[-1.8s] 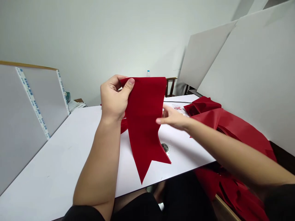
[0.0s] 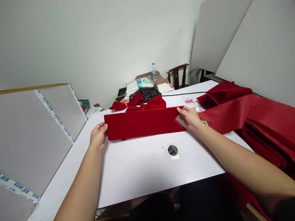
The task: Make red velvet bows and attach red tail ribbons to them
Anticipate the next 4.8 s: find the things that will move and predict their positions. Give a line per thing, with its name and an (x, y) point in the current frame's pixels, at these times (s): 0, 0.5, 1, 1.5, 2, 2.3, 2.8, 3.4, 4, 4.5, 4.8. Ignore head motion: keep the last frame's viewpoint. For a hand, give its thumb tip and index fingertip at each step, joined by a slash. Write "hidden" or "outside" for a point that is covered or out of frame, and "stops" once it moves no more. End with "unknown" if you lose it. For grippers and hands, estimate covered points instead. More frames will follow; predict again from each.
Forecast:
red velvet tail ribbon with notched ends: (145, 123) (143, 126) (142, 127) (142, 135) (145, 138) (147, 137) (145, 136) (147, 148) (170, 151) (161, 160) (148, 152)
left hand: (111, 124)/(107, 124) (109, 128)/(105, 127) (106, 127)/(103, 128) (127, 131)/(129, 130) (130, 133)/(131, 134) (132, 134)/(127, 140) (112, 137)/(116, 146) (153, 129)/(149, 126) (148, 121)/(144, 123) unknown
right hand: (175, 108)/(180, 110) (175, 108)/(178, 111) (175, 109)/(180, 113) (143, 131)/(140, 121) (138, 126)/(138, 128) (144, 121)/(145, 125) (149, 117)/(146, 121) (145, 136)/(133, 113) (193, 135)/(195, 123) (213, 123)/(218, 117) (180, 120)/(188, 118)

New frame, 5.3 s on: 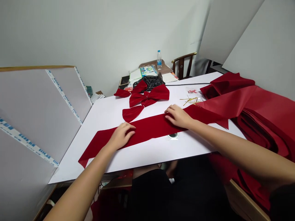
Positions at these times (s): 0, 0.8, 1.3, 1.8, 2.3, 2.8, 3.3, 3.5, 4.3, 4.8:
red velvet tail ribbon with notched ends: (152, 128) (154, 120) (154, 119) (153, 119) (153, 119) stops
left hand: (133, 131)/(135, 129) (147, 131)/(146, 129) (145, 128)/(144, 129) (144, 127)/(144, 130) (144, 128)/(144, 129) (145, 128)/(142, 131) (144, 127)/(145, 128) (145, 127)/(145, 129) stops
right hand: (166, 118)/(165, 115) (164, 125)/(164, 124) (164, 122)/(165, 123) (164, 123)/(167, 124) (165, 123)/(168, 124) (165, 123)/(170, 124) (165, 122)/(165, 124) stops

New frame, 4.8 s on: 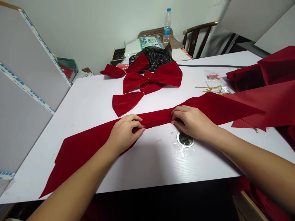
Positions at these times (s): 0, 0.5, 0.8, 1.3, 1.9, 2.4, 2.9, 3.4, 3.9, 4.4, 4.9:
red velvet tail ribbon with notched ends: (157, 118) (157, 119) (157, 119) (157, 120) (157, 119) (157, 119) (158, 121) (158, 121) (158, 122) (159, 123) (168, 119)
left hand: (143, 128)/(142, 131) (143, 127)/(143, 129) (142, 127)/(140, 130) (143, 126)/(143, 128) (142, 126)/(142, 129) (142, 126)/(141, 130) (143, 126)/(142, 128) (142, 126)/(139, 131) (142, 127)/(135, 133) (148, 129)/(151, 121) (162, 121)/(163, 121)
right hand: (174, 120)/(175, 123) (175, 120)/(177, 123) (174, 120)/(181, 123) (173, 120)/(172, 120) (174, 120)/(174, 121) (174, 120)/(176, 123) (175, 119)/(180, 122) (176, 119)/(184, 122) (175, 118)/(175, 115) (174, 119)/(174, 122) (177, 120)/(173, 118)

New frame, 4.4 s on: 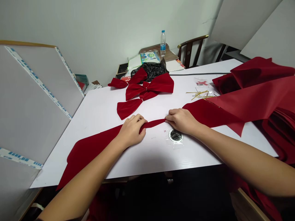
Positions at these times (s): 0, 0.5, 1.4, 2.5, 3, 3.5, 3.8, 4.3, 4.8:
red velvet tail ribbon with notched ends: (155, 123) (162, 119) (162, 119) (164, 100) (200, 111) hidden (203, 129) (158, 146) (153, 143)
large red velvet bow: (147, 88) (147, 88) (147, 88) (147, 88) (146, 87) (146, 91) (131, 86) (152, 104) (149, 116)
small red velvet bow: (142, 100) (142, 100) (142, 100) (142, 100) (141, 98) (138, 100) (131, 97) (143, 93) (143, 93)
left hand: (146, 127)/(148, 122) (158, 121)/(159, 121) (160, 120)/(159, 121) (144, 101)/(144, 97) (137, 99)/(137, 97) (142, 94)/(142, 96) (133, 87)/(133, 90) (149, 110)/(151, 110) (148, 118)/(150, 117)
right hand: (168, 119)/(169, 122) (170, 120)/(167, 119) (164, 119)/(165, 121) (175, 93)/(171, 95) unknown

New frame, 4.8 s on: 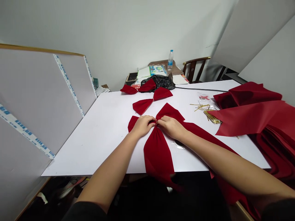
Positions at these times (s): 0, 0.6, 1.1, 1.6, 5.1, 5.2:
red velvet tail ribbon with notched ends: (158, 146) (160, 148) (159, 148) (160, 147) (165, 67) (166, 67)
large red velvet bow: (156, 121) (158, 119) (158, 120) (158, 116) outside outside
right hand: (159, 124)/(158, 125) (161, 122)/(161, 122) (162, 121)/(160, 123) (161, 121)/(157, 119) outside outside

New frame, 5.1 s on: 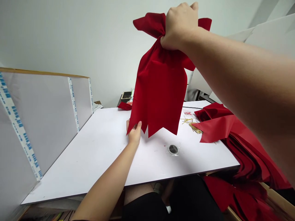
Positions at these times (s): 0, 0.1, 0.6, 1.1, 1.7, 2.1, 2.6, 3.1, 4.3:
red velvet tail ribbon with notched ends: (159, 92) (160, 92) (165, 85) (161, 83) (154, 93) (159, 93) (160, 96) (159, 94) (156, 96)
large red velvet bow: (170, 38) (173, 37) (182, 34) (172, 36) (164, 39) (169, 44) (174, 47) (172, 41) (179, 48)
right hand: (165, 44)/(170, 34) (168, 42)/(173, 32) (179, 35)/(183, 23) (168, 39)/(174, 23) (160, 42)/(163, 27) (168, 47)/(171, 37) (171, 52)/(175, 42) (172, 47)/(175, 38) (180, 51)/(181, 46)

